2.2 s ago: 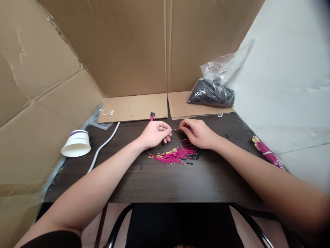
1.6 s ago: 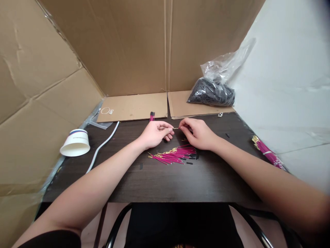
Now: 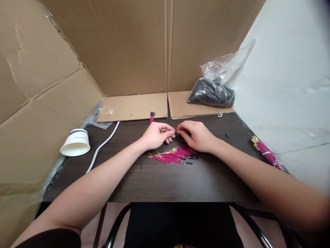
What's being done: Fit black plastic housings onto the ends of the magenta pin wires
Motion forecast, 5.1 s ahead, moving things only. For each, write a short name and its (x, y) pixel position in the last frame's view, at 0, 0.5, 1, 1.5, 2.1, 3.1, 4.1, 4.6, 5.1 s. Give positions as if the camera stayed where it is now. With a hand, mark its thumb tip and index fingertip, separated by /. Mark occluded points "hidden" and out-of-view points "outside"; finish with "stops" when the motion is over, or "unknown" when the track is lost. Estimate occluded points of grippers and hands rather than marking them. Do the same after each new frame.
magenta pin wire: (178, 132) (178, 131) (178, 132) (179, 130) (178, 128) (153, 120) hidden hidden hidden
black plastic housing: (175, 132) (175, 132) (175, 133) (176, 131) (179, 119) (155, 112) hidden hidden hidden
left hand: (175, 133)/(176, 134) (175, 133)/(176, 134) (175, 133)/(176, 134) (175, 134)/(175, 130) (179, 135)/(178, 134) (153, 124)/(151, 128) (155, 126)/(151, 131) (172, 135)/(168, 137) (177, 143)/(174, 142)
right hand: (180, 131)/(179, 134) (180, 131)/(179, 135) (178, 132)/(178, 135) (181, 130)/(180, 133) (178, 126)/(179, 129) (180, 134)/(179, 134) (191, 139)/(195, 138) (189, 138)/(192, 141) (190, 139)/(190, 141)

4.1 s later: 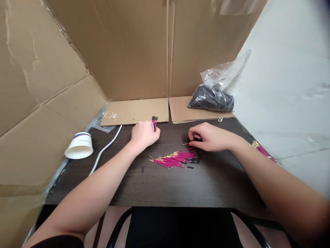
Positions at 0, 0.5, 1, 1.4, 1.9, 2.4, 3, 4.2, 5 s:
magenta pin wire: (189, 145) (187, 143) (186, 143) (186, 145) (185, 145) (185, 143) (183, 145) (180, 145) (179, 145)
left hand: (156, 130)/(153, 135) (173, 139)/(169, 141) (178, 147)/(176, 147) (178, 147)/(176, 146) (179, 148)/(176, 146) (179, 148)/(176, 146) (178, 147)/(176, 146) (175, 145)/(175, 146) (175, 145)/(174, 147)
right hand: (192, 143)/(196, 142) (190, 142)/(193, 145) (191, 144)/(191, 145) (189, 143)/(190, 146) (190, 143)/(189, 145) (190, 142)/(185, 144) (184, 144)/(186, 146) (182, 144)/(183, 147) (182, 144)/(182, 146)

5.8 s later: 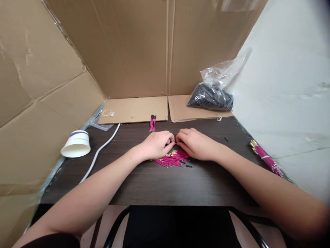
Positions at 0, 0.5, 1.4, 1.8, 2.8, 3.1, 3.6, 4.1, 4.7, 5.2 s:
magenta pin wire: (176, 143) (177, 143) (177, 143) (178, 143) (180, 130) stops
black plastic housing: hidden hidden hidden (184, 164) (184, 164) (185, 163) (185, 162) (184, 149) (180, 136) (181, 136)
left hand: (173, 144)/(171, 145) (174, 144)/(173, 144) (174, 144)/(172, 146) (174, 144)/(173, 145) (185, 163)/(185, 164) (185, 163)/(185, 166) (184, 163)/(183, 164) (184, 151)/(183, 154) (181, 140)/(180, 136) (182, 137)/(181, 137)
right hand: (178, 143)/(180, 145) (181, 144)/(179, 145) (180, 142)/(181, 144) (181, 142)/(183, 145) (183, 130)/(182, 132) stops

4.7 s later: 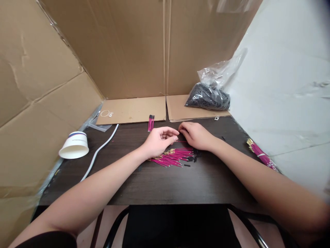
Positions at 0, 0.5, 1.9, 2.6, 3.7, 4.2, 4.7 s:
black plastic housing: (178, 136) (178, 135) (173, 129) (174, 131) (174, 131) (174, 130) (179, 121)
left hand: (179, 139)/(178, 135) (179, 137)/(179, 136) (174, 132)/(173, 129) (174, 133)/(172, 130) (174, 134)/(172, 129) (174, 137)/(171, 128) (178, 137)/(177, 134)

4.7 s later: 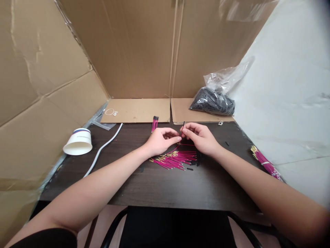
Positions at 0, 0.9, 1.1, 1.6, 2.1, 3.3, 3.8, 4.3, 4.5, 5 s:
magenta pin wire: (182, 133) (160, 121) (156, 124) (156, 124) hidden hidden hidden hidden hidden hidden
black plastic housing: (184, 124) (163, 113) (158, 118) (157, 118) hidden hidden hidden hidden hidden hidden
magenta pin wire: (185, 144) (185, 144) (185, 144) (185, 144) (182, 145) (184, 142) (183, 134) (182, 132) (182, 133) (185, 138)
black plastic housing: (190, 169) (190, 169) (190, 169) (190, 169) (190, 169) (190, 169) (190, 169) (191, 172) (191, 171) (184, 142)
left hand: (182, 139)/(181, 137) (163, 126)/(160, 131) (156, 127)/(154, 131) (157, 128)/(154, 132) (156, 129)/(153, 132) (180, 153)/(178, 152) (188, 167)/(190, 168) (191, 171)/(191, 172) (191, 171)/(190, 172) (182, 146)/(182, 148)
right hand: (181, 130)/(182, 134) (181, 137)/(181, 136) (181, 140)/(182, 140) (181, 140)/(181, 142) (182, 142)/(184, 143) (186, 140)/(188, 143) (186, 134)/(184, 136) (185, 133)/(181, 135) (185, 133)/(182, 135) (184, 139)/(183, 142)

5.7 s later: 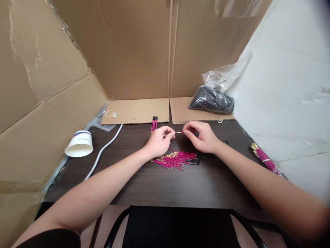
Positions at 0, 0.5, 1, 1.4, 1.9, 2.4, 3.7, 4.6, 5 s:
magenta pin wire: (182, 133) (182, 134) (182, 135) (181, 135) (180, 136) (180, 137) (160, 122) (155, 124) hidden
black plastic housing: (175, 133) (176, 134) (176, 135) (177, 136) (177, 136) (177, 137) (162, 115) (157, 118) hidden
left hand: (174, 134)/(174, 135) (174, 135)/(175, 136) (175, 136)/(176, 137) (175, 136)/(176, 138) (176, 136)/(176, 138) (175, 137)/(176, 138) (160, 127)/(159, 132) (155, 128)/(153, 130) (165, 135)/(163, 136)
right hand: (184, 132)/(185, 135) (185, 133)/(186, 136) (185, 134)/(184, 137) (184, 134)/(184, 137) (182, 135)/(183, 138) (183, 136)/(182, 139) (181, 137)/(179, 135) (178, 152)/(180, 150) (179, 151)/(181, 154)

